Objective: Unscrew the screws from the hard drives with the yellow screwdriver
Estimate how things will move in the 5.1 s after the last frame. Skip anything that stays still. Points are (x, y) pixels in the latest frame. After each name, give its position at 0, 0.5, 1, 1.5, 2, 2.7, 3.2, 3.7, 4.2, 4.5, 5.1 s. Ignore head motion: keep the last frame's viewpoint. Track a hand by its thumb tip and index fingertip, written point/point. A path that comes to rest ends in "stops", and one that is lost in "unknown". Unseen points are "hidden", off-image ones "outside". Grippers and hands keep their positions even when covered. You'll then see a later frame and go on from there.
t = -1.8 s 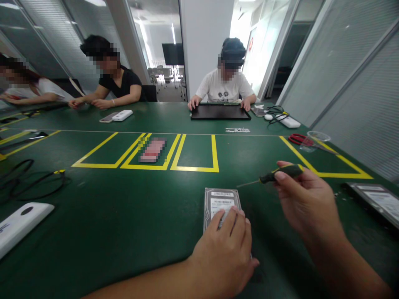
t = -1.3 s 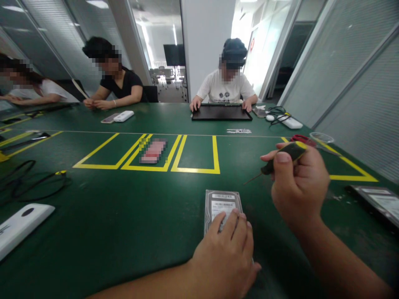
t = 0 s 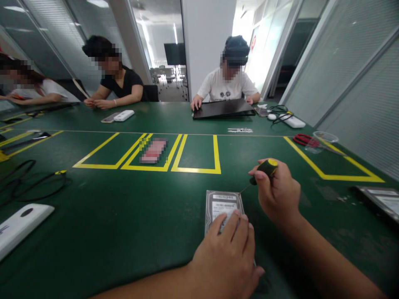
yellow and black screwdriver: (260, 174) (260, 174) (260, 174) (259, 173) (257, 172) (255, 176) (252, 174) (251, 174) (250, 174) (254, 177) (254, 178)
right hand: (257, 170)/(257, 166) (257, 171)/(258, 165) (257, 170)/(257, 167) (257, 169)/(257, 163) (251, 172)/(269, 150) (256, 165)/(262, 164) (253, 154)/(256, 161) (255, 155)/(259, 163) (253, 158)/(251, 160) (264, 161)/(254, 161) (261, 164)/(253, 160)

